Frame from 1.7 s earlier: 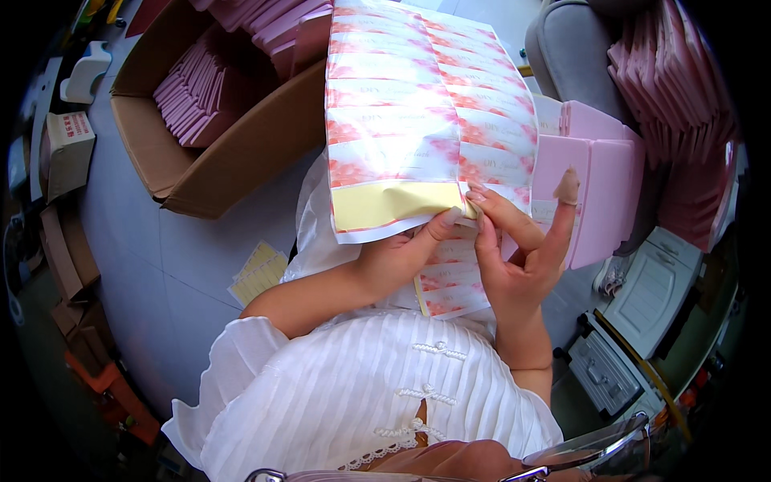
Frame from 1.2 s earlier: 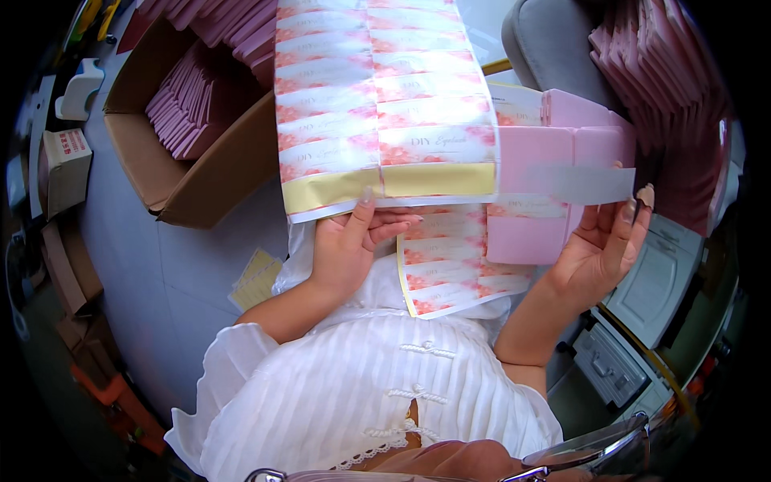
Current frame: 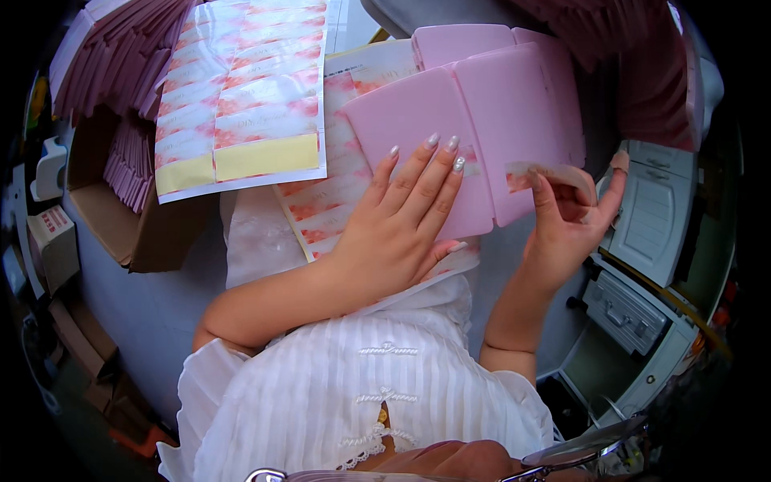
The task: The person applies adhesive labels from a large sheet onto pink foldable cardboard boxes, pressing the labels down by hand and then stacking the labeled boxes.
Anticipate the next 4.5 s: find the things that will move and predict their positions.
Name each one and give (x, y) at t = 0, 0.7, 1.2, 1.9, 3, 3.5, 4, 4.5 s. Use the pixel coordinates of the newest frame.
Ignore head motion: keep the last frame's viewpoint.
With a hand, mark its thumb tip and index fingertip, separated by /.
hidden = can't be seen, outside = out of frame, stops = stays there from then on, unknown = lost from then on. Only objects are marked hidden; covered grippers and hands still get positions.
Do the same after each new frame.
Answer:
pink hinged flat box: (470, 139) (465, 138) (465, 138) (465, 138) (465, 138) (470, 148) (730, 283) (692, 71)
floral adhesive label: (545, 176) (523, 152) (520, 152) (518, 158) (511, 142) (516, 150) hidden hidden
left hand: (452, 246)/(456, 172) (442, 234)/(462, 176) (438, 232)/(462, 175) (464, 218)/(473, 164) (457, 210)/(481, 164) (447, 208)/(452, 136) (376, 313)/(364, 272) (368, 238)/(358, 195)
right hand: (527, 175)/(605, 153) (505, 155)/(580, 137) (503, 156)/(578, 137) (498, 155)/(589, 146) (553, 117)/(602, 107) (477, 224)/(461, 191) (692, 313)/(709, 298) (696, 142)/(706, 104)

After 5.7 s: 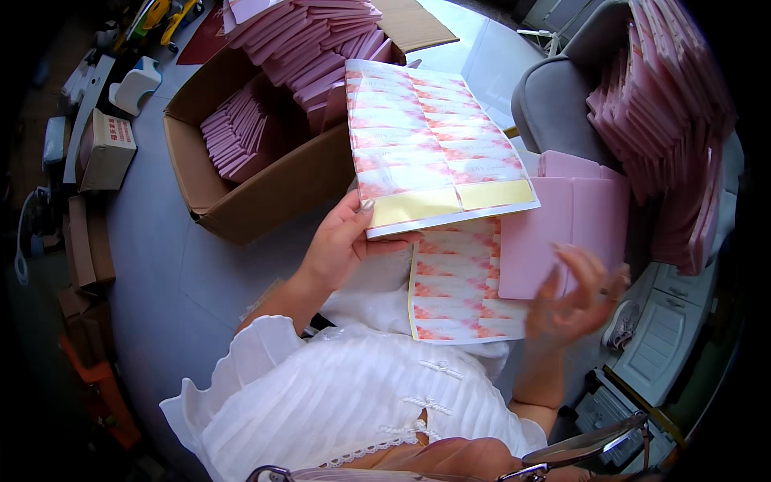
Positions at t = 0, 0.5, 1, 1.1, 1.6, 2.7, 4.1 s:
floral label sheet with exposed yellow backing: (431, 139) (410, 139) (406, 134) (407, 134) (407, 137) (403, 129) (403, 129)
floral adhesive label: (405, 180) (400, 198) (405, 203) (407, 203) (423, 184) (498, 269) (538, 253)
floral adhesive label: (400, 158) (392, 175) (396, 178) (398, 178) (393, 176) (365, 131) (365, 131)
floral adhesive label: (395, 137) (381, 154) (383, 156) (385, 156) (383, 152) (370, 113) (370, 113)
left hand: (376, 204)/(389, 188) (376, 226)/(379, 216) (379, 231)/(383, 225) (382, 233)/(383, 227) (381, 233)/(381, 226) (435, 292)/(481, 266) (475, 309)/(490, 282)
right hand: (561, 271)/(589, 253) (379, 218)/(389, 157) (379, 225)/(379, 170) (383, 227)/(377, 173) (443, 182)/(496, 142) (484, 294)/(560, 249) (525, 254)/(592, 238)

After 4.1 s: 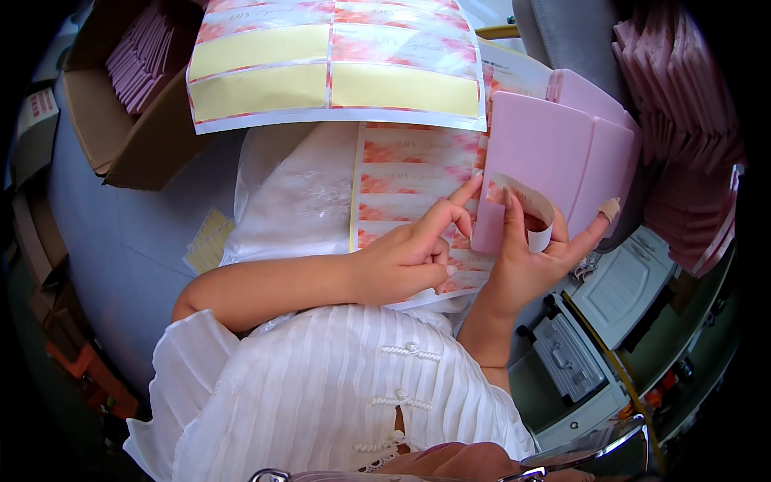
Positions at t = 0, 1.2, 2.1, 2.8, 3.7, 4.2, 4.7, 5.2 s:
floral label sheet with exposed yellow backing: (334, 18) (334, 18) (334, 18) (334, 18) (334, 18) (334, 18) outside (285, 19)
pink hinged flat box: (578, 178) (578, 178) (566, 194) (564, 191) (535, 176) (531, 176) (556, 202) (556, 202)
floral adhesive label: (530, 202) (512, 201) (526, 237) (518, 246) (493, 188) (490, 180) (496, 193) (507, 219)
floral adhesive label: (264, 17) (264, 17) (264, 17) (264, 17) (264, 17) (264, 17) (263, 18) (227, 76)
floral adhesive label: outside outside outside outside outside outside outside (216, 36)
left hand: (440, 272)/(463, 239) (438, 243)/(458, 199) (492, 203)/(486, 200) (496, 226)/(497, 197) (464, 181)/(471, 150) (308, 163)/(325, 157) (194, 67)/(224, 50) (217, 135)/(230, 75)
right hand: (512, 201)/(603, 201) (496, 192)/(584, 201) (524, 234)/(597, 212) (506, 224)/(607, 246) (541, 176)/(597, 178) (578, 195)/(606, 187) (473, 188)/(559, 135) (239, 135)/(202, 29)

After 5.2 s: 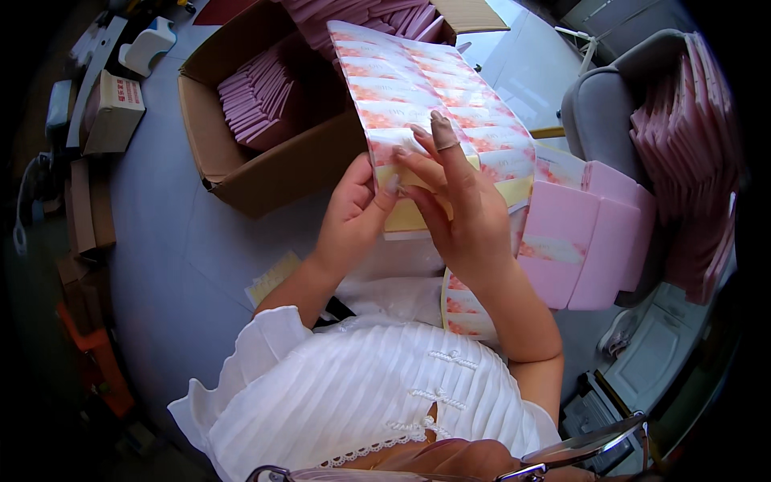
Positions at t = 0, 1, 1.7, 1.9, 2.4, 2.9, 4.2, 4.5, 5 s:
floral label sheet with exposed yellow backing: (436, 118) (424, 117) (418, 108) (430, 121) (411, 117) stops
floral adhesive label: (416, 147) (423, 157) (418, 140) (469, 122) (553, 163) (549, 235) (592, 269) stops
floral adhesive label: (407, 118) (403, 132) (391, 128) (379, 127) (380, 136) stops
left hand: (396, 180)/(399, 144) (397, 193)/(396, 181) (386, 199)/(379, 184) (358, 192)/(353, 177) (361, 254)/(363, 178) (480, 255)/(520, 199) (522, 300)/(553, 265) stops
right hand: (416, 184)/(435, 121) (402, 182)/(440, 106) (441, 137)/(489, 89) (517, 119)/(543, 103) (547, 198)/(650, 199) (539, 267)/(626, 266) (594, 270)/(629, 279) stops

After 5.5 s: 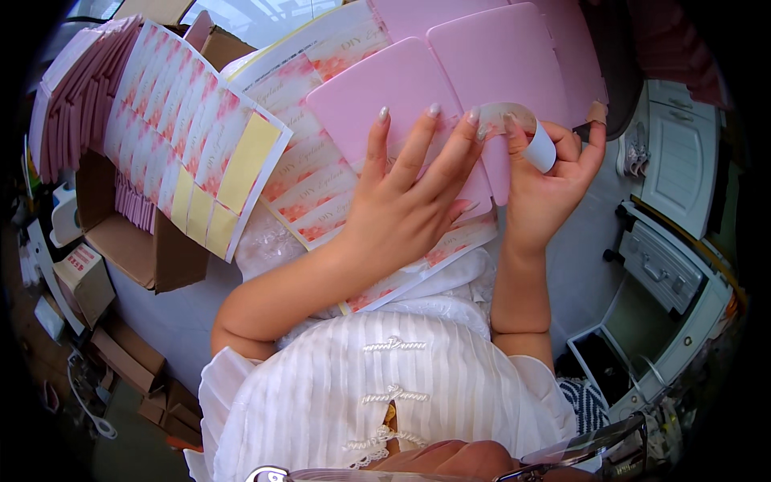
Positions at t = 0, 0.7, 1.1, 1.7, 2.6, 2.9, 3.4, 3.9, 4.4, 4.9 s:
floral label sheet with exposed yellow backing: (190, 135) (190, 135) (190, 135) (190, 135) (190, 135) (190, 135) (184, 148) (199, 132) (198, 130) (239, 143)
pink hinged flat box: (454, 118) (454, 118) (454, 118) (466, 130) hidden hidden hidden hidden hidden hidden
floral adhesive label: (167, 184) (167, 184) (167, 184) (167, 184) (167, 184) (167, 184) (195, 187) (195, 178) (189, 181) (215, 192)
left hand: (450, 202)/(469, 139) (454, 194)/(479, 140) (456, 194)/(480, 143) (374, 218)/(331, 135) (222, 319)/(201, 277) (176, 271)/(160, 260) (211, 191)/(173, 200) (192, 206)/(184, 194) (188, 216)/(164, 195) (217, 243)/(209, 228)
right hand: (503, 124)/(586, 110) (536, 87)/(621, 87) (560, 89)/(620, 83) (468, 249)/(499, 142) unknown

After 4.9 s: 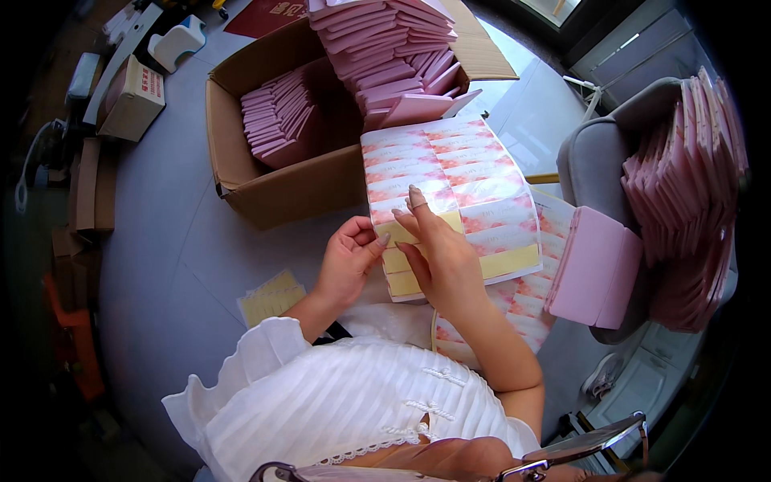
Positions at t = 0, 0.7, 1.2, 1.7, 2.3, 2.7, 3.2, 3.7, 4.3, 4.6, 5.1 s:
floral label sheet with exposed yellow backing: (448, 199) (444, 173) (452, 175) (468, 163) (465, 188) stops
floral adhesive label: (410, 207) (448, 212) (458, 216) (498, 205) (571, 256) (546, 277) (594, 297) (584, 277) (581, 270) stops
left hand: (383, 237)/(383, 222) (420, 245)/(423, 237) (428, 255)/(428, 247) (410, 243)/(404, 243) (455, 291)/(489, 245) (490, 278)/(528, 243) (525, 324)/(533, 286) (550, 330)/(556, 261) (557, 324)/(555, 261) (546, 327)/(560, 269) (543, 327)/(536, 296)
right hand: (409, 243)/(414, 194) (428, 241)/(489, 190) (441, 245)/(507, 192) (537, 209)/(575, 187) (545, 284)/(621, 295) (548, 313)/(609, 309) (590, 286)/(641, 292) (582, 270)/(635, 272) (580, 269)/(634, 268) (577, 269)/(634, 269) (578, 263)/(636, 263)

